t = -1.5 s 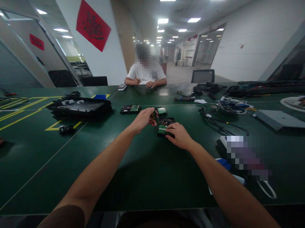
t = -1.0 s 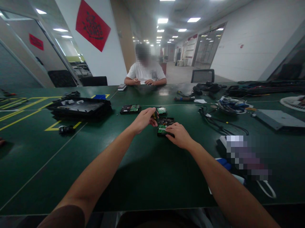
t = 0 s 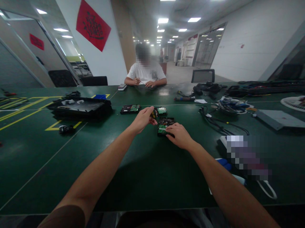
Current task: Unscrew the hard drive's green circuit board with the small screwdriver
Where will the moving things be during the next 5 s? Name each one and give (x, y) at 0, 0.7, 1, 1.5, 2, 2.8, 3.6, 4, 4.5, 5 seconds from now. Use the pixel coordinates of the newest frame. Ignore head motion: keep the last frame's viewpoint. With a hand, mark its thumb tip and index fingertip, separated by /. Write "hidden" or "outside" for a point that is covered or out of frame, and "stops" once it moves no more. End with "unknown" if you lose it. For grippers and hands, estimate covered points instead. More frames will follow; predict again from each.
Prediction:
small black and yellow screwdriver: (154, 115) (156, 116) (157, 116) (156, 115) (157, 114) (162, 114) (157, 114) stops
left hand: (155, 106)/(156, 112) (159, 108)/(159, 114) (161, 107)/(160, 115) (159, 108)/(160, 111) (159, 108)/(161, 110) (164, 107)/(166, 111) (159, 107)/(162, 109) (159, 107)/(162, 110) (162, 109)/(164, 111) (158, 107)/(159, 110)

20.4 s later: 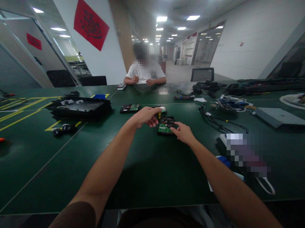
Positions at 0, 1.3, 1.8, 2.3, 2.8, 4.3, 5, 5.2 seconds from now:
left hand: (163, 108)/(160, 115) (159, 109)/(163, 112) (159, 110)/(161, 113) (160, 108)/(161, 111) (159, 109)/(162, 112) (158, 105)/(159, 107) stops

